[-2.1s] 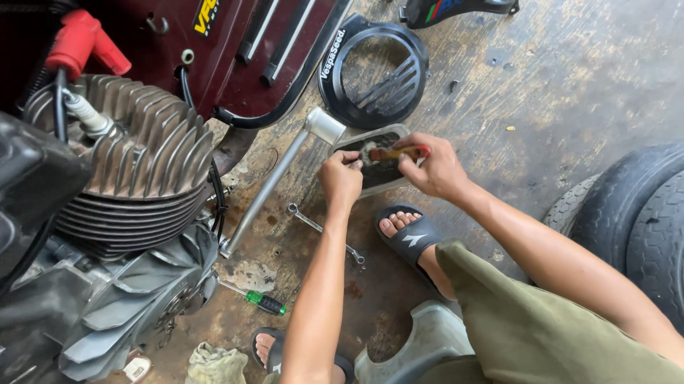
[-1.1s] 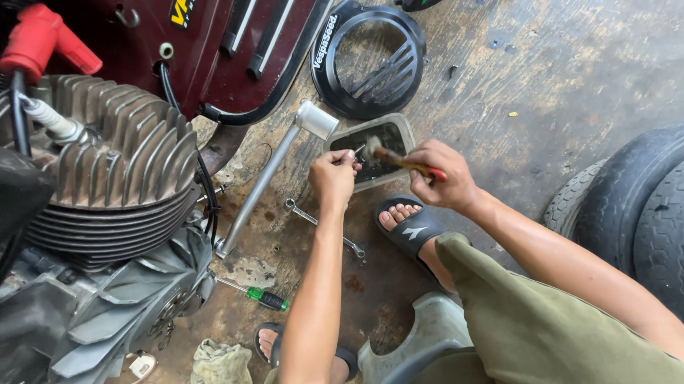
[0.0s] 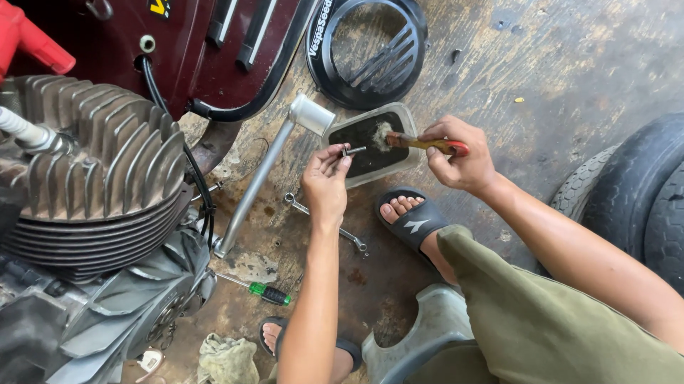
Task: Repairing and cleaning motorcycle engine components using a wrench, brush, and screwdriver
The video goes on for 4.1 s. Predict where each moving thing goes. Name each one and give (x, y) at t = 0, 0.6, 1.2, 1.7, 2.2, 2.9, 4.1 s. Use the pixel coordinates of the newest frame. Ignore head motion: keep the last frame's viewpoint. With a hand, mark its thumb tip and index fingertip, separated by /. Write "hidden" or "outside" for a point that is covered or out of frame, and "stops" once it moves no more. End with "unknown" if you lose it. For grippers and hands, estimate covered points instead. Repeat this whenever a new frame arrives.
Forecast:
paintbrush with red-tipped handle: (421, 142) (418, 140) (415, 141) (407, 143) (414, 137) (418, 141) (410, 141)

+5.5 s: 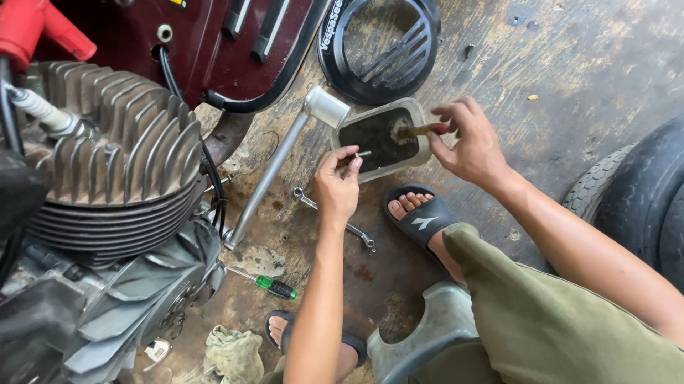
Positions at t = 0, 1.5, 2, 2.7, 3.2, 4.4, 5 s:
paintbrush with red-tipped handle: (421, 130) hidden hidden (433, 95) stops
small steel bolt: (361, 155) hidden hidden (243, 293) hidden (235, 342) (247, 329)
dirty beige rag: (233, 354) (233, 354) (233, 354) (228, 343) outside outside outside
left hand: (359, 161)/(356, 149) (353, 207)/(344, 193) (262, 276)/(264, 269) (237, 317)/(235, 293) (218, 375)/(242, 333) (242, 342)/(269, 312) (216, 376)/(253, 329)
right hand: (430, 132)/(434, 109) (361, 191)/(358, 177) (274, 288)/(276, 280) (244, 291)/(250, 290) (278, 327)/(276, 317) (212, 339)/(240, 334) (263, 339)/(252, 323)

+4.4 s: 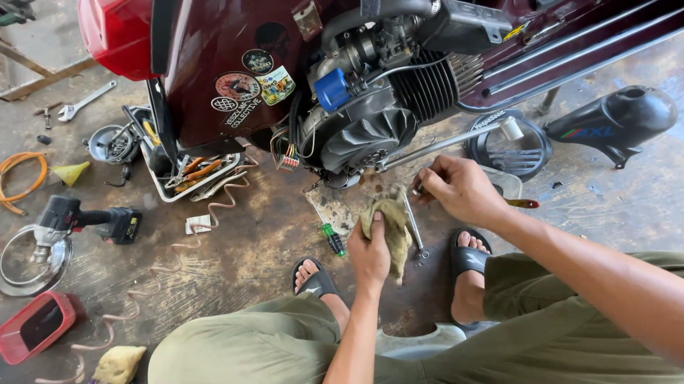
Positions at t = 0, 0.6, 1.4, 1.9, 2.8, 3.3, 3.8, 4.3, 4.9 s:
small steel bolt: (416, 192) (400, 203) hidden hidden hidden hidden hidden hidden hidden
dirty beige rag: (390, 229) (387, 212) (389, 219) (384, 219) (382, 213) (389, 211) (386, 224) (380, 225) (367, 216)
left hand: (380, 212)/(385, 219) (372, 208)/(398, 208) (394, 221)/(379, 207) (391, 221)/(386, 208) (391, 222)/(384, 215) (399, 222)/(387, 212) (384, 222)/(387, 216) (394, 219)/(392, 217) (386, 217)/(378, 215)
right hand: (415, 176)/(420, 191) (410, 214)/(405, 202) (399, 216)/(405, 230) (396, 219)/(399, 235) (395, 206)/(408, 230) (404, 197)/(413, 219) (394, 210)/(405, 212) (388, 213)/(404, 212) (388, 213)/(403, 230)

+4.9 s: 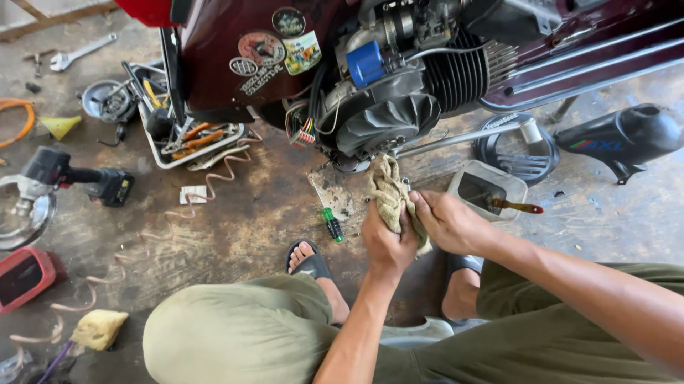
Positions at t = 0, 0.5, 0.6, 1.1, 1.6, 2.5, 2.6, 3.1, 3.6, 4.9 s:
small steel bolt: hidden hidden hidden (404, 213) (414, 196) (422, 214) (425, 214) (405, 205) (383, 194) (406, 219)
dirty beige rag: (393, 199) (393, 205) (392, 200) (384, 225) (387, 203) (404, 214) (406, 214) (413, 219) (414, 217) (429, 223)
left hand: (408, 204)/(397, 202) (404, 207)/(390, 193) (404, 208)/(385, 193) (367, 181)/(387, 186) (390, 203)/(373, 167) (410, 222)/(412, 198) (414, 219)/(409, 192) (412, 217)/(411, 208) (392, 199)/(400, 198) (404, 211)/(405, 212)
right hand: (412, 200)/(424, 219) (414, 204)/(417, 223) (410, 205)/(415, 218) (412, 207)/(412, 196) (425, 201)/(424, 187) (426, 222)/(430, 205) (427, 220)/(430, 206) (417, 243)/(427, 197) (429, 201)/(425, 211) (455, 184)/(445, 210)

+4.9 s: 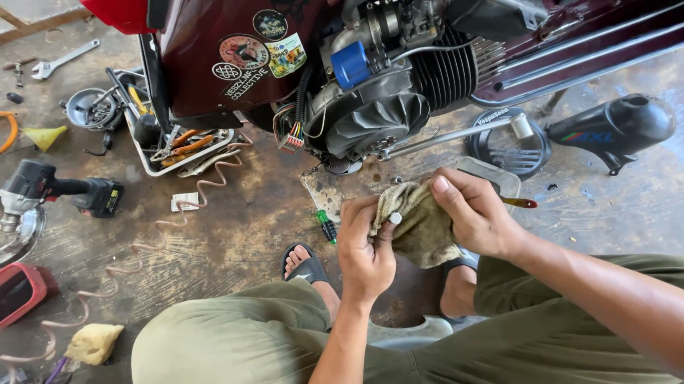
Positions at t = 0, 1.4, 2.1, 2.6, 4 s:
dirty beige rag: (418, 222) (403, 221) (403, 225) (404, 224) (406, 246)
left hand: (393, 211)/(394, 212) (381, 222)/(380, 203) (378, 224)/(383, 209) (375, 227)/(377, 206) (378, 219)/(385, 221)
right hand: (443, 181)/(434, 208) (418, 207)/(413, 198) (418, 217)/(413, 207) (417, 214)/(412, 207) (388, 236)/(401, 237)

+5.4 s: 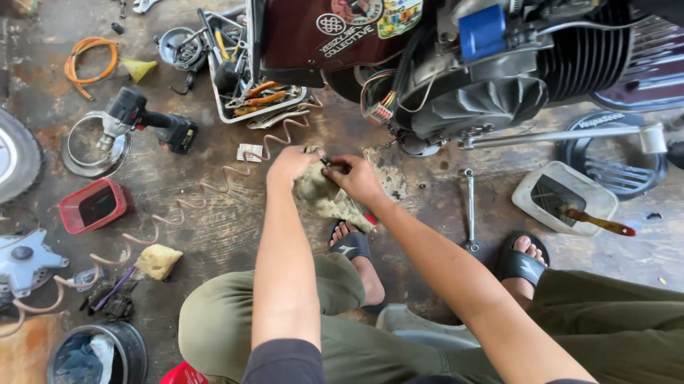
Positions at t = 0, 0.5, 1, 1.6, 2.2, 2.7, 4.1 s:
small steel bolt: (325, 162) (324, 163) (358, 175) (347, 179) hidden hidden hidden
dirty beige rag: (323, 192) (283, 191) (292, 201) (291, 194) stops
dark-handled ratchet wrench: hidden hidden hidden hidden (273, 59) (279, 70) (310, 152)
left hand: (323, 155)/(314, 156) (288, 170)/(278, 170) (292, 176)/(289, 174) (313, 196)/(310, 190) (279, 112)/(272, 96) (281, 102)/(269, 87) (293, 156)/(290, 157)
right hand: (328, 175)/(331, 162) (321, 172)/(326, 167) (356, 182)/(357, 176) (350, 187)/(347, 175) (285, 95)/(279, 86) (285, 70)/(294, 44) (327, 174)/(334, 169)

